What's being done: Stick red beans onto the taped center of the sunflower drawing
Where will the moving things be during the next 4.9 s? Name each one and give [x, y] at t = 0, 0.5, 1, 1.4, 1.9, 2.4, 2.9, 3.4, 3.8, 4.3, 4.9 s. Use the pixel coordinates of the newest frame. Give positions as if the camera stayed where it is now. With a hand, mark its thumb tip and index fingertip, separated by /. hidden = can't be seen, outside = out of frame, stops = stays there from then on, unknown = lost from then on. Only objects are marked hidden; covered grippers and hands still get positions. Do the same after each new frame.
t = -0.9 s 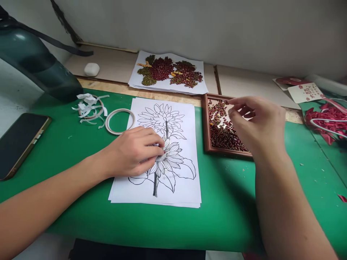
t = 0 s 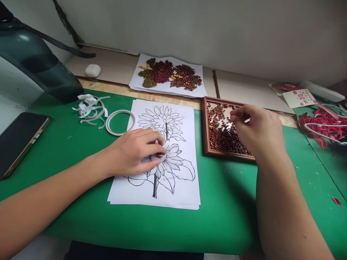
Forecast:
red bean: [230, 118] [164, 147] [161, 150] [161, 151] [162, 151] [162, 151] stops
left hand: [158, 156]/[162, 154] [160, 158]/[162, 153] [158, 149]/[160, 149] [157, 149]/[159, 150] [157, 149]/[159, 150] [157, 149]/[159, 151] [156, 150]/[158, 151] [156, 150]/[159, 152] [156, 150]/[160, 151] [157, 153]/[159, 154] [159, 154]/[160, 155]
right hand: [233, 120]/[228, 119] [171, 145]/[165, 148] [167, 149]/[163, 151] [167, 150]/[162, 153] [170, 149]/[163, 150] [170, 149]/[165, 149] [169, 150]/[175, 146] [168, 152]/[173, 150] [166, 150]/[163, 151] [167, 152]/[162, 155] [168, 155]/[163, 156]

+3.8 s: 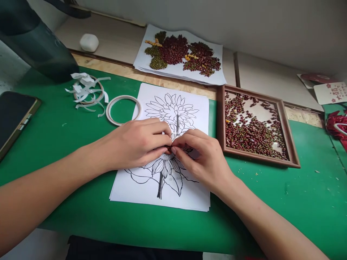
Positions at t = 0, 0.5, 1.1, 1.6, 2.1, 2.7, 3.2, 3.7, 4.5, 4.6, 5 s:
white double-sided tape roll: [123, 110] [123, 110] [123, 110] [123, 110] [123, 110] [120, 111] [115, 83] [139, 107] [135, 126] [131, 120] [130, 107]
left hand: [166, 146]/[169, 146] [167, 150]/[168, 150] [168, 150]/[169, 151] [178, 190]/[191, 143] [178, 197]/[192, 144] [119, 128]/[117, 119] [120, 97]/[122, 86] [139, 122]/[139, 126] [154, 137]/[148, 125] [151, 131]/[147, 129] [140, 114]/[141, 117]
right hand: [177, 146]/[172, 148] [178, 148]/[171, 151] [178, 152]/[172, 153] [207, 125]/[203, 127] [214, 123]/[211, 123] [217, 112]/[218, 95] [225, 96]/[216, 87] [162, 105]/[163, 84] [144, 127]/[146, 126] [149, 127]/[145, 124] [160, 123]/[150, 113]

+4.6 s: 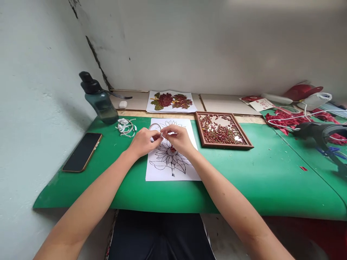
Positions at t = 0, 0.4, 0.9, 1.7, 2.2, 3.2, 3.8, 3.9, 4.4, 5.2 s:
white double-sided tape roll: [156, 132] [154, 127] [154, 129] [146, 127] [136, 130] [135, 135] stops
short strip of white tape: hidden [163, 129] [162, 132] [166, 135] [174, 133] [172, 134] [167, 134] [167, 134] [167, 135] [168, 142]
left hand: [164, 138]/[161, 139] [157, 130]/[157, 133] [160, 131]/[159, 133] [154, 124]/[154, 127] [143, 127]/[147, 126] [154, 134]/[159, 134] [167, 137]/[167, 135] [167, 136]/[167, 135] [166, 137]/[163, 138] [167, 146]/[166, 147]
right hand: [164, 133]/[162, 133] [168, 132]/[163, 128] [163, 133]/[163, 132] [169, 136]/[167, 135] [172, 130]/[173, 129] [171, 131]/[176, 132] [168, 134]/[167, 130] [168, 133]/[166, 130] [168, 133]/[167, 131] [170, 141]/[171, 138]

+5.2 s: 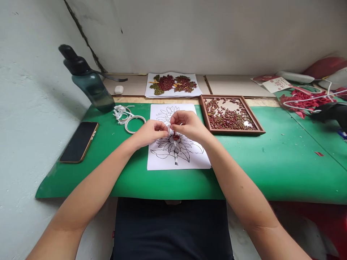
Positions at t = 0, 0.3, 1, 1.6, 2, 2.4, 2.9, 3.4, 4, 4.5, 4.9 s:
short strip of white tape: [170, 130] [169, 129] [172, 130] [172, 133] [176, 133] [176, 133] [171, 136] [171, 138] stops
left hand: [169, 134]/[167, 135] [169, 133]/[167, 133] [154, 107]/[162, 114] [149, 102]/[159, 111] [167, 134]/[156, 116] [161, 124]/[158, 123] [165, 134]/[166, 133] [166, 137]/[166, 136] [167, 138]/[166, 136] [171, 140]/[166, 136] [172, 139]/[165, 135]
right hand: [172, 128]/[173, 125] [170, 125]/[170, 124] [172, 125]/[174, 127] [171, 129]/[174, 130] [176, 129]/[180, 130] [176, 129]/[179, 130] [170, 133]/[172, 135] [172, 135]/[173, 138] [175, 136]/[174, 138] stops

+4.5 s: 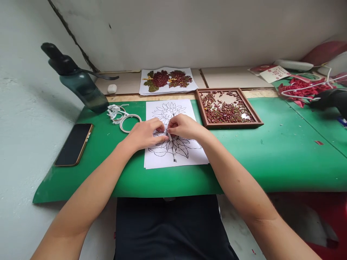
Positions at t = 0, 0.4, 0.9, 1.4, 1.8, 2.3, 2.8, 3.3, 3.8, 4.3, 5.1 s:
white double-sided tape roll: [130, 123] [130, 123] [130, 123] [130, 123] [130, 123] [130, 123] [130, 123] [130, 123] [130, 123] [132, 123] [142, 118]
left hand: [167, 137]/[162, 133] [168, 136]/[162, 132] [170, 137]/[163, 133] [171, 138]/[162, 132] [172, 138]/[163, 133] [165, 139]/[170, 140] [164, 141]/[172, 141] [165, 136]/[172, 135] [168, 136]/[169, 132] [137, 114]/[135, 117] [140, 118]/[138, 122]
right hand: [171, 132]/[171, 134] [172, 132]/[170, 133] [172, 133]/[170, 134] [172, 133]/[170, 133] [170, 130]/[170, 125] [172, 120]/[173, 121] [174, 110]/[177, 112] [176, 111]/[178, 111] [180, 108]/[180, 109] [178, 109]/[179, 111] [162, 118]/[159, 109]

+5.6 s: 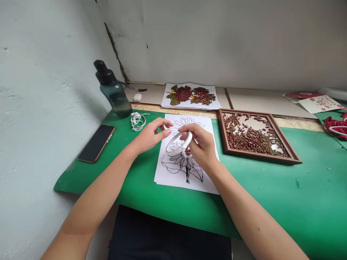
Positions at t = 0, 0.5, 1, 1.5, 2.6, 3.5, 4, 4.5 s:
white double-sided tape roll: [179, 143] [187, 143] [193, 138] [185, 142] [174, 130] [170, 128] [170, 129] [169, 132]
left hand: [172, 131]/[174, 130] [171, 135]/[171, 139] [131, 117]/[135, 111] [188, 147]/[190, 140] [178, 135]/[177, 130] [175, 132]/[174, 134] [175, 134]/[175, 135] [175, 135]/[177, 136]
right hand: [185, 133]/[180, 134] [189, 131]/[184, 133] [193, 125]/[189, 128] [185, 137]/[181, 130] [182, 131]/[186, 132] [179, 134]/[178, 130] [179, 136]/[178, 134] [179, 137]/[180, 138]

